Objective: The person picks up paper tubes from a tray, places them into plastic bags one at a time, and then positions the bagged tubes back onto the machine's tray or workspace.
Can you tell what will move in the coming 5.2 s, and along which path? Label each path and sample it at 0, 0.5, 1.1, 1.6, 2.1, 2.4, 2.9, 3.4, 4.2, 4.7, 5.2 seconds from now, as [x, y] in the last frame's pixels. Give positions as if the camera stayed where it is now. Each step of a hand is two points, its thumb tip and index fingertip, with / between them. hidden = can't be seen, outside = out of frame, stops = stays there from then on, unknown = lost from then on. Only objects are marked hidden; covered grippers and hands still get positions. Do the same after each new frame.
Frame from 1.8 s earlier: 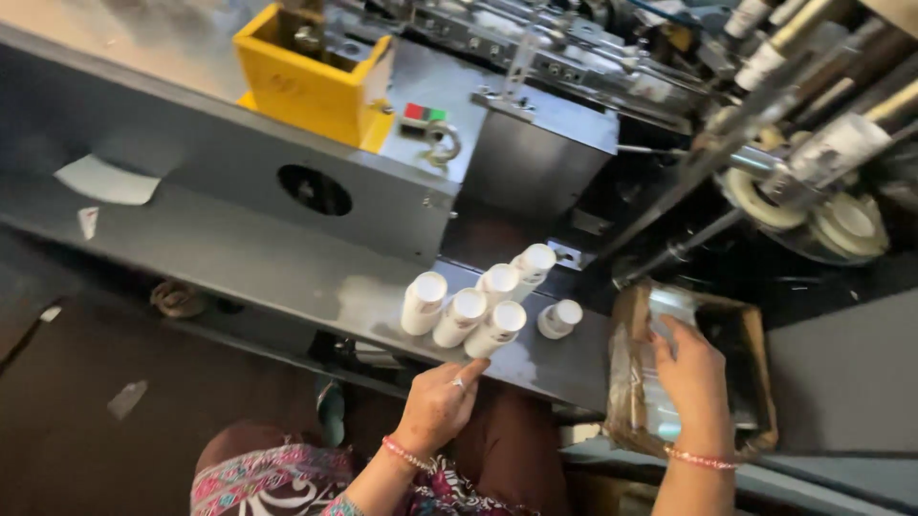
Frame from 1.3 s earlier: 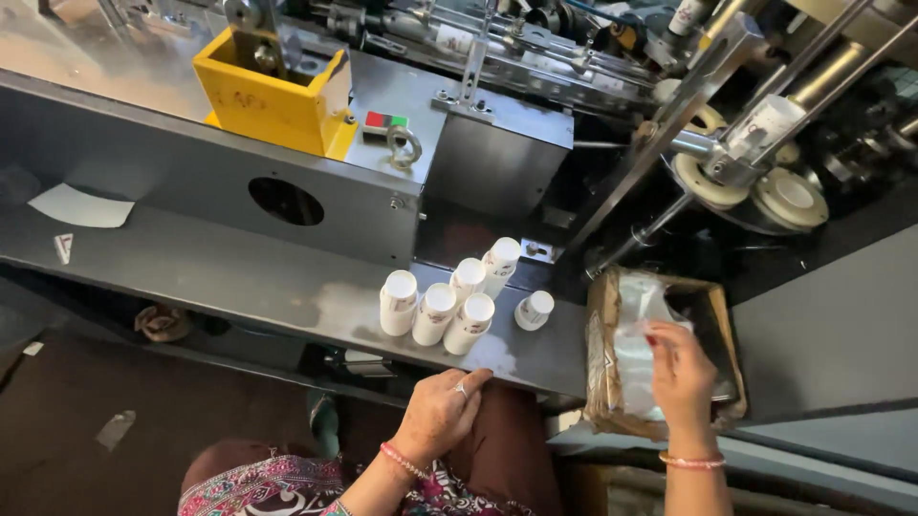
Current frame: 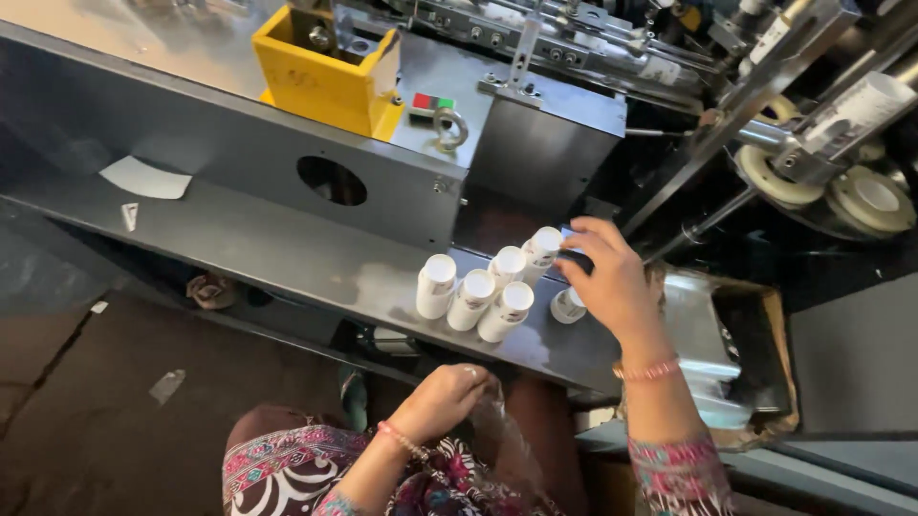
white paper cup stack: [539, 252] [535, 328] [533, 328] [533, 328] [544, 328] [532, 377] [557, 465] [655, 512] hidden hidden hidden
clear plastic bag: [505, 441] [522, 436] [545, 427] [548, 438] [582, 318] [568, 372] [560, 454] [658, 505] hidden hidden hidden
clear plastic bag: hidden hidden hidden hidden hidden hidden hidden hidden [680, 362] [790, 453] [526, 401]
left hand: [484, 387]/[490, 384] [484, 350]/[486, 349] [514, 392]/[533, 375] [532, 431]/[524, 423] [519, 330]/[523, 330] [501, 359]/[502, 355] [547, 409]/[555, 394] [559, 419]/[560, 414] [646, 367]/[655, 355] [676, 380]/[681, 381] [530, 359]/[526, 365]
right hand: [560, 264]/[568, 247] [545, 331]/[560, 316] [550, 414]/[553, 411] [530, 386]/[530, 387] [574, 302]/[564, 299] [539, 351]/[541, 338] [581, 394]/[577, 387] [654, 500]/[669, 488] [690, 369]/[692, 363] [844, 475]/[809, 457] [562, 400]/[558, 398]

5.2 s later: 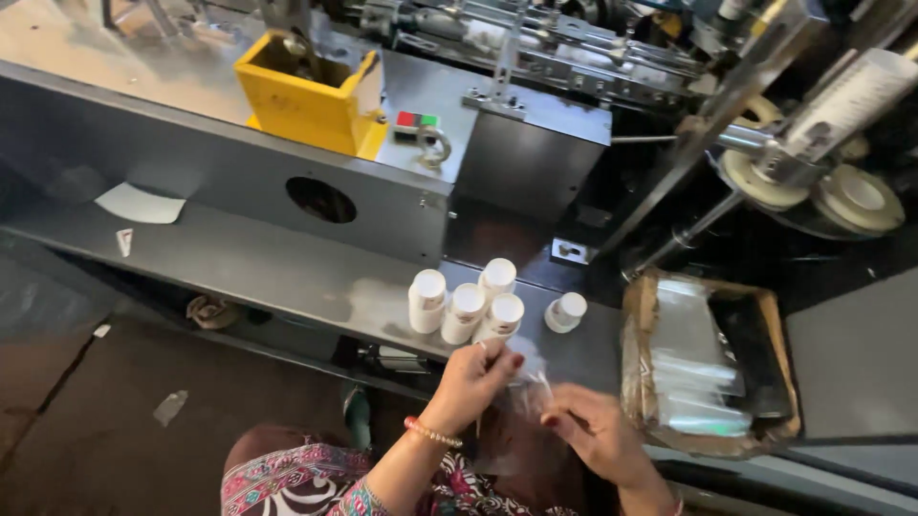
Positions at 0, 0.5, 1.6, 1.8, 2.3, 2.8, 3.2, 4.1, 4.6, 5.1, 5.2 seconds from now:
white paper cup stack: [496, 282] [489, 272] [524, 338] [524, 338] [524, 338] [524, 338] [519, 410] [540, 499] hidden hidden hidden
clear plastic bag: [519, 413] [505, 443] [506, 468] [511, 462] [532, 469] [575, 360] [522, 417] [547, 489] hidden hidden hidden
clear plastic bag: hidden hidden hidden hidden hidden hidden hidden hidden [680, 345] [702, 360] [661, 389]
left hand: [522, 369]/[519, 376] [516, 407]/[503, 408] [502, 419]/[511, 396] [506, 424]/[519, 405] [521, 440]/[510, 446] [516, 346]/[523, 346] [496, 377]/[498, 375] [562, 454]/[556, 440] [540, 410]/[534, 413] [544, 393]/[544, 395] [558, 389]/[560, 382]
right hand: [555, 411]/[552, 409] [501, 280]/[497, 257] [539, 445]/[534, 442] [523, 438]/[521, 419] [526, 427]/[528, 428] [565, 315]/[565, 317] [525, 365]/[527, 359] [564, 492]/[571, 469] [691, 354]/[694, 337] [722, 361]/[711, 352] [694, 394]/[682, 385]

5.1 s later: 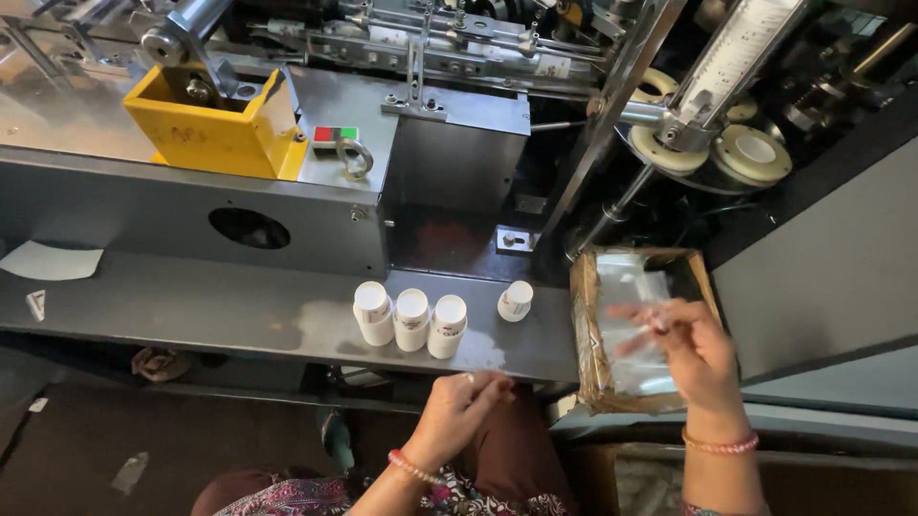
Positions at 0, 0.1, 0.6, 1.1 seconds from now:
clear plastic bag: [638, 327] [606, 361] [531, 429] [504, 446]
left hand: [503, 385]/[505, 387] [515, 379]/[517, 372] [497, 397]/[504, 386] [491, 413]/[487, 419]
right hand: [655, 325]/[644, 318] [635, 360]/[623, 354] [517, 394]/[505, 399] [498, 397]/[499, 398]

